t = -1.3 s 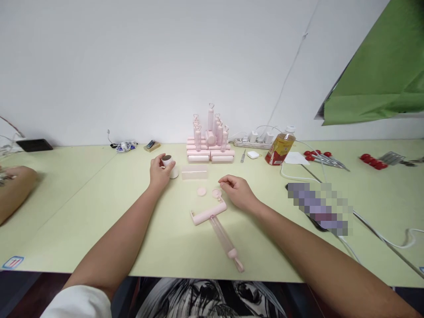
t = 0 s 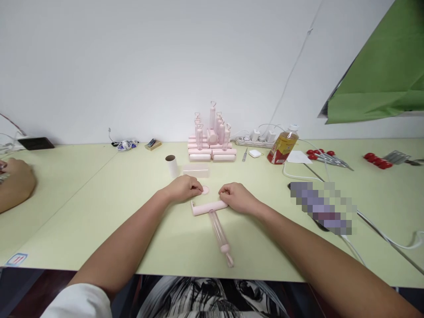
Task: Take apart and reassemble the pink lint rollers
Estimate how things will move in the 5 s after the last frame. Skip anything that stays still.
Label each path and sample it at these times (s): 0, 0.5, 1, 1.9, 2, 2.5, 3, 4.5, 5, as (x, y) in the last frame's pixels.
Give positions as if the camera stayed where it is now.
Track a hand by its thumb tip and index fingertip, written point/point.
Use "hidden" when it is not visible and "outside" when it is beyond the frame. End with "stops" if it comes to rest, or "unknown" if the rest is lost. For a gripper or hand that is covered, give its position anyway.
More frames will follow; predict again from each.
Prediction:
pink roller frame: (210, 207) (214, 207) (206, 196) (207, 200) (208, 197) (195, 195) (203, 180) (195, 177) (195, 177)
clear handle tube: (218, 229) (234, 221) (218, 200) (218, 198) (219, 196) (234, 180) (216, 191) (213, 194) (207, 187)
pink heart-loop handle cap: (227, 254) (252, 238) hidden hidden hidden hidden hidden hidden (216, 188)
left hand: (202, 191)/(204, 194) (219, 200)/(224, 200) (209, 196)/(213, 194) (211, 198)/(217, 198) (212, 196)/(218, 196) (196, 198)/(204, 198) (196, 178)/(196, 177) (205, 185)/(203, 187) (210, 184)/(211, 187)
right hand: (223, 196)/(218, 199) (225, 182)/(219, 180) (213, 206)/(213, 210) (215, 205)/(224, 205) (216, 202)/(226, 203) (231, 185)/(237, 188) (216, 196)/(222, 198) (213, 199)/(219, 202) (217, 192)/(216, 195)

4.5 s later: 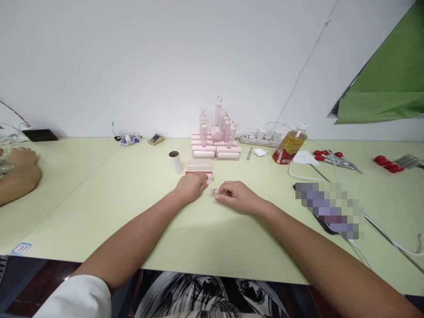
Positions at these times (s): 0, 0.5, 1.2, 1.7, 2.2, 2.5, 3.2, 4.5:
clear handle tube: (216, 192) (211, 184) (214, 190) (214, 190) (196, 167) (175, 163) (179, 160) (180, 164)
left hand: (208, 182)/(206, 184) (214, 182)/(214, 185) (222, 195)/(219, 190) (222, 195)/(217, 190) (199, 169)/(196, 164) (174, 162)/(174, 155) (176, 165)/(177, 155) (180, 159)/(176, 147)
right hand: (216, 197)/(221, 200) (221, 190)/(219, 193) (220, 187)/(230, 197) (222, 186)/(225, 202) (225, 182)/(227, 194) (218, 188)/(224, 200) (217, 191)/(224, 201) (216, 191)/(223, 201)

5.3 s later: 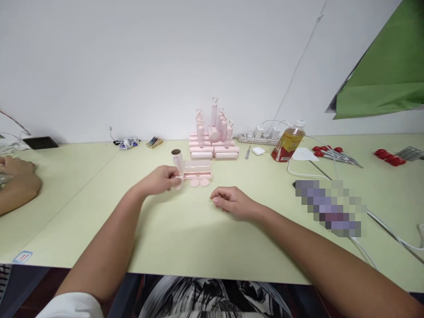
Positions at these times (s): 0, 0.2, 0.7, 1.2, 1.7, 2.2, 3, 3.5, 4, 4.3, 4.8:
pink heart-loop handle cap: (179, 178) (168, 176) (173, 173) stops
pink roller frame: (214, 133) (214, 133) (214, 133) (214, 133) (213, 122) (227, 164) (266, 169) (259, 177) (221, 181) (222, 200) (221, 202)
white lint paper roll: hidden hidden hidden hidden (211, 127) (218, 167) (256, 170) (248, 178) (213, 175) (219, 188) (219, 190)
clear roller cover: hidden hidden hidden hidden (208, 129) (211, 170) (232, 166) (230, 165) stops
clear handle tube: (214, 115) (214, 115) (214, 115) (214, 115) (216, 104) (250, 152) (297, 161) (288, 165) (236, 203) (231, 225) (225, 226)
pink heart-loop handle cap: (215, 101) (215, 101) (215, 101) (215, 101) (221, 87) (276, 139) (322, 154) (311, 156) (255, 223) (239, 252) (229, 258)
left hand: (181, 184)/(176, 185) (168, 175)/(164, 176) (169, 170)/(166, 167) (159, 160)/(160, 162) (164, 159)/(164, 160) (219, 165)/(223, 166) (226, 174)/(225, 163) (220, 171)/(221, 157) (218, 182)/(219, 172) (221, 198)/(223, 188) (221, 197)/(222, 190)
right hand: (213, 201)/(213, 204) (214, 198)/(215, 201) (234, 158)/(234, 158) (217, 104)/(221, 91) (222, 85)/(223, 89) (284, 131)/(280, 138) (276, 155)/(277, 162) (266, 160)/(265, 166) (241, 179)/(237, 172) (231, 187)/(233, 183) (230, 191)/(237, 187)

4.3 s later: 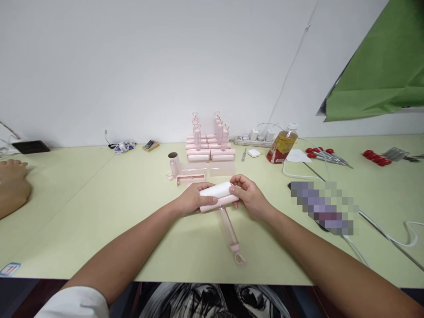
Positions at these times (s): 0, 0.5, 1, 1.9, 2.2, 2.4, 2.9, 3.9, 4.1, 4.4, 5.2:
white lint paper roll: (216, 191) (216, 193) (214, 183) (212, 184) (212, 186) (213, 185) (214, 188) (227, 173) (248, 158) (248, 164) (247, 163)
pink heart-loop handle cap: (237, 254) (227, 261) (230, 253) stops
pink round end cap: hidden hidden (228, 177) (230, 189) (231, 190) (231, 190) (234, 190) (232, 189) (232, 189) (232, 189) (230, 184)
pink round end cap: hidden hidden hidden (195, 180) (195, 181) (196, 180) (196, 185) (211, 175) (215, 173) hidden hidden
left hand: (218, 201)/(220, 190) (218, 199)/(219, 193) (217, 190)/(216, 179) (211, 185)/(194, 176) (212, 186)/(195, 175) (211, 186)/(196, 175) (214, 188)/(196, 179) (213, 159)/(216, 172) (222, 163)/(217, 172) (230, 186)/(222, 182) (222, 191)/(223, 183)
right hand: (228, 189)/(230, 185) (227, 194)/(233, 189) (227, 188)/(232, 186) (229, 193)/(226, 185) (230, 193)/(228, 186) (230, 192)/(227, 187) (231, 191)/(226, 186) (232, 178)/(233, 165) (252, 157)/(255, 148) (246, 162)/(249, 155) (238, 185)/(230, 185)

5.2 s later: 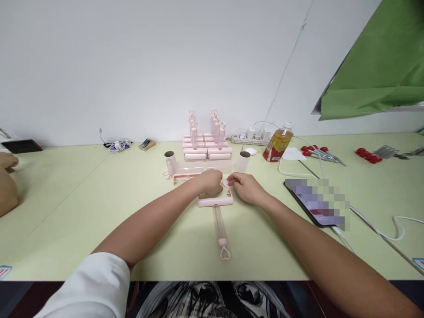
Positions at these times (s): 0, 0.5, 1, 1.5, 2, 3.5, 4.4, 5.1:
pink roller frame: (215, 201) (218, 202) (213, 198) (219, 209) (217, 205) (224, 176) stops
clear handle tube: (219, 223) (220, 225) (228, 198) (231, 206) (229, 203) (223, 200) (211, 198) (195, 179)
pink heart-loop handle cap: (224, 249) (225, 253) hidden hidden hidden hidden (220, 196) (243, 173)
left hand: (219, 190)/(220, 182) (221, 203)/(214, 204) (211, 181)/(213, 186) (224, 201)/(229, 206) (222, 201)/(226, 203) (223, 170)/(221, 175) (216, 204)/(213, 201) (199, 179)/(198, 177)
right hand: (235, 183)/(227, 183) (233, 181)/(231, 179) (224, 209)/(219, 204) (226, 215)/(225, 225) (229, 212)/(225, 220) (226, 201)/(217, 191) (218, 194)/(228, 207) (244, 171)/(254, 178)

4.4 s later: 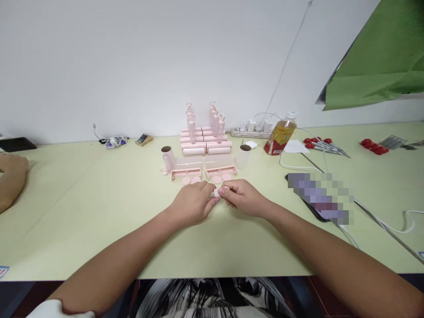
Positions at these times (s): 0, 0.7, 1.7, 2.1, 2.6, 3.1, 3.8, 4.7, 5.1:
clear handle tube: (210, 193) (193, 174) (227, 179) (262, 154) (249, 161) stops
pink heart-loop handle cap: (219, 192) (243, 167) (241, 169) stops
left hand: (216, 199)/(212, 197) (197, 175)/(196, 173) (222, 189)/(214, 187) (221, 209)/(218, 210) (211, 194)/(211, 189) (211, 189)/(211, 184) (207, 199)/(198, 179) (199, 156)/(202, 147) (192, 120)/(192, 120)
right hand: (217, 190)/(228, 203) (245, 165)/(255, 172) (225, 185)/(224, 182) (258, 158)/(262, 160) (246, 166)/(247, 169) (253, 161)/(252, 167) (209, 203)/(212, 181) (211, 200)/(212, 176) (215, 194)/(212, 174)

